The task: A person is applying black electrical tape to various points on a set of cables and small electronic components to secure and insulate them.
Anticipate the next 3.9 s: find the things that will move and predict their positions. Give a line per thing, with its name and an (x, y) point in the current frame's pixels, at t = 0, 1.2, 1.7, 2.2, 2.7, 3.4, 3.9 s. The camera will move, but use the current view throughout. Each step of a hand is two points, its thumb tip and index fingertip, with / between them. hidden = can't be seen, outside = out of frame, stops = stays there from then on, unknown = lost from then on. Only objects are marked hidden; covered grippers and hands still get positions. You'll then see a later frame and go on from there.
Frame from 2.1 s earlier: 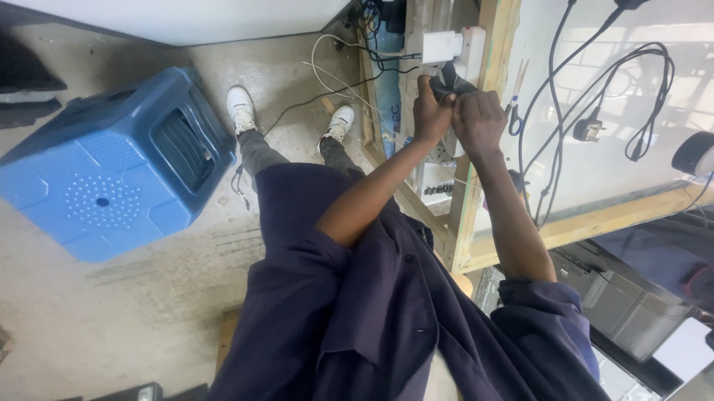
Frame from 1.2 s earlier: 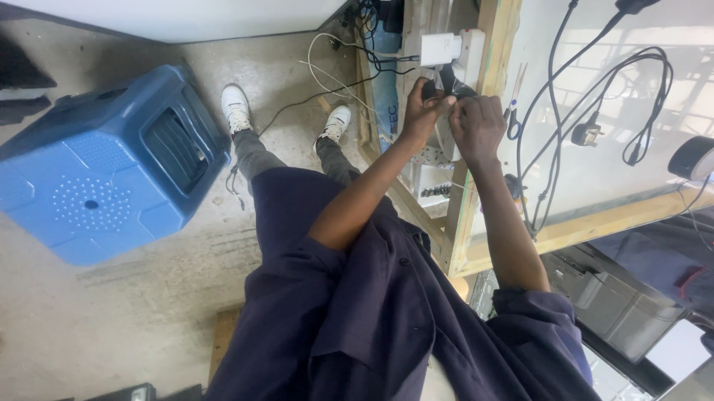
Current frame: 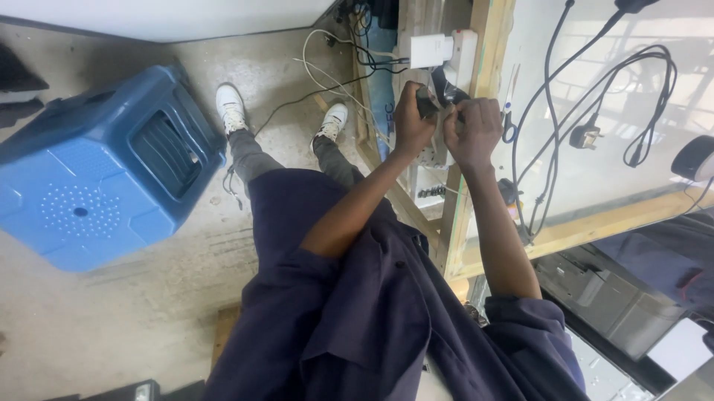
left hand: (431, 106)/(428, 93) (427, 86)/(443, 89) (446, 100)/(442, 91) (453, 104)/(442, 101) (454, 100)/(445, 93) (444, 108)/(433, 100) (430, 113)/(422, 110)
right hand: (458, 109)/(457, 109) (457, 108)/(462, 103) (470, 118)/(471, 117) (460, 106)/(465, 111) (460, 106)/(465, 111) (450, 105)/(478, 87) (448, 100)/(474, 77)

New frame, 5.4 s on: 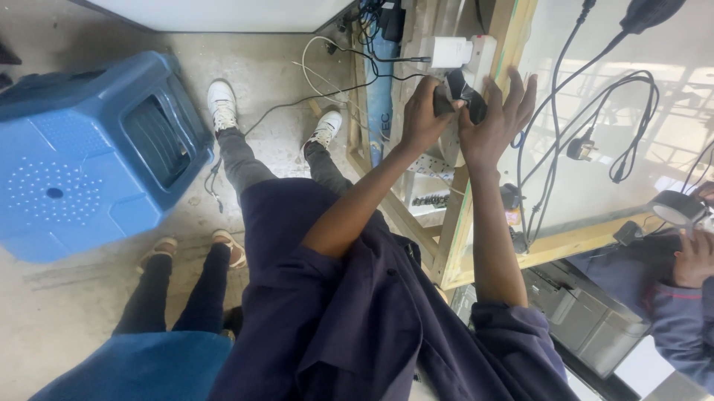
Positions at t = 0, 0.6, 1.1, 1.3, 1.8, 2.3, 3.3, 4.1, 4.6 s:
black tape piece with white backing: (442, 101) (454, 91) (436, 97) (449, 114) (453, 105) (443, 116) (438, 76) (417, 101) (406, 154)
left hand: (463, 101)/(439, 95) (470, 87)/(454, 84) (455, 90)/(441, 85) (455, 94)/(458, 94) (463, 94)/(467, 80) (443, 96)/(443, 99) (451, 74)/(449, 62) (429, 99)/(425, 96) (420, 173)/(410, 178)
right hand: (467, 94)/(484, 82) (478, 84)/(489, 77) (462, 123)/(489, 94) (466, 146)/(480, 127) (465, 159)/(478, 141) (460, 157)/(470, 142) (440, 178)/(457, 157) (438, 182)/(450, 163) (422, 173)/(421, 160)

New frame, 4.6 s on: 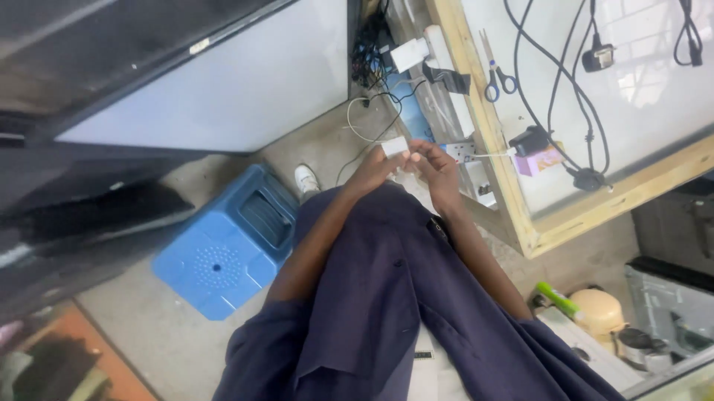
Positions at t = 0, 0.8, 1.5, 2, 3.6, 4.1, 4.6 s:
black tape piece with white backing: (395, 146) (419, 198) (490, 206) hidden hidden hidden hidden
thin black power cord with plug: (385, 128) (385, 128) (385, 128) (385, 128) (348, 175) (333, 210) (353, 170)
left hand: (411, 154)/(410, 162) (422, 214)/(413, 216) (464, 167)/(459, 161) (454, 155)/(456, 149) (350, 179)/(350, 179) (322, 203)/(321, 203) (367, 175)/(368, 178)
right hand: (415, 153)/(411, 144) (425, 190)/(425, 189) (497, 195)/(490, 194) (523, 191)/(507, 199) (547, 229)/(550, 225) unknown

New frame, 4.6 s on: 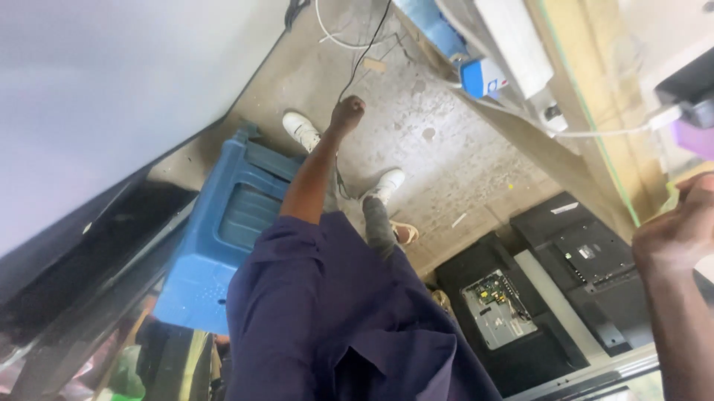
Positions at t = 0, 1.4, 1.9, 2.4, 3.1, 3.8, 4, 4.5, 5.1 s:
thin black power cord with plug: (345, 91) (349, 46) (345, 37) (366, 78) (370, 163) (373, 168) (327, 155) (430, 31) (414, 42)
left hand: (361, 105)/(364, 107) (347, 8)/(356, 18) (339, 54)/(352, 33) (367, 67)/(371, 50) (357, 63)/(355, 60) (350, 194)/(347, 166) (308, 150)/(312, 136) outside outside
right hand: (692, 185)/(679, 196) (696, 156)/(663, 172) (690, 157)/(651, 170) (709, 151)/(665, 171) (358, 205)/(359, 178) (400, 78)/(380, 97) (417, 92)/(401, 96) (561, 47)/(512, 65) (556, 37)/(513, 72)

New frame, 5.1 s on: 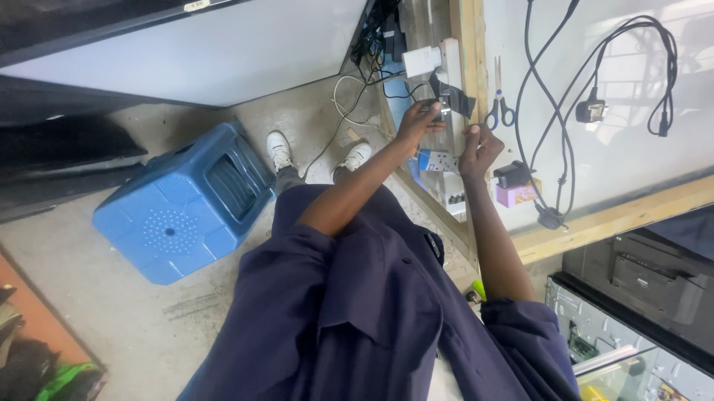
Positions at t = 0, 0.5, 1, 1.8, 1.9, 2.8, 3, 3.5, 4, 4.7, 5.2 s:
black tape piece with white backing: hidden hidden hidden hidden hidden hidden (415, 190) (413, 187) (370, 142) (346, 141) (341, 143)
left hand: (439, 100)/(436, 99) (451, 103)/(441, 100) (440, 110)/(439, 100) (405, 124)/(400, 114) (367, 140)/(367, 133) (414, 211)/(410, 166) (418, 199)/(418, 167) (419, 179)/(417, 175) (367, 137)/(365, 130) (342, 139)/(340, 133) (338, 140)/(337, 135)
right hand: (479, 122)/(462, 133) (478, 119)/(459, 131) (480, 120)/(462, 131) (474, 128)/(461, 136) (450, 147)/(442, 152) (402, 157)/(398, 138) (429, 169)/(407, 146) (436, 171)/(425, 149) (475, 182)/(476, 185) (485, 168)/(487, 182) (487, 167)/(493, 183)

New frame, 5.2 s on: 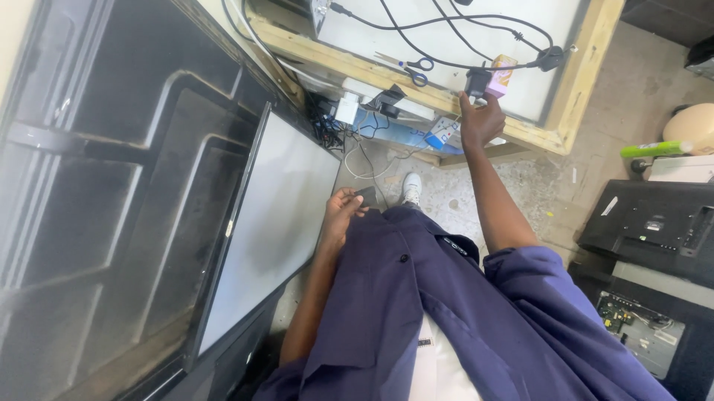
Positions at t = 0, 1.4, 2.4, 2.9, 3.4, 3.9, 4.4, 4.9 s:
black tape piece with white backing: (366, 197) (356, 198) (359, 191) (359, 188) (375, 173) (417, 187) (424, 204) (416, 201)
black charger with white cable: (477, 82) (408, 135) (408, 130) (409, 123) stops
left hand: (362, 198)/(359, 196) (351, 199)/(349, 196) (352, 192)/(350, 189) (352, 191)/(350, 186) (370, 172)/(370, 166) (400, 188)/(404, 181) (415, 216)/(407, 207) (402, 202)/(399, 204)
right hand: (465, 95)/(484, 96) (404, 138)/(403, 140) (402, 137)/(403, 137) (401, 125)/(398, 131) (398, 152)/(407, 138) (422, 187)/(425, 186) (431, 213)/(429, 220) (432, 209)/(419, 215)

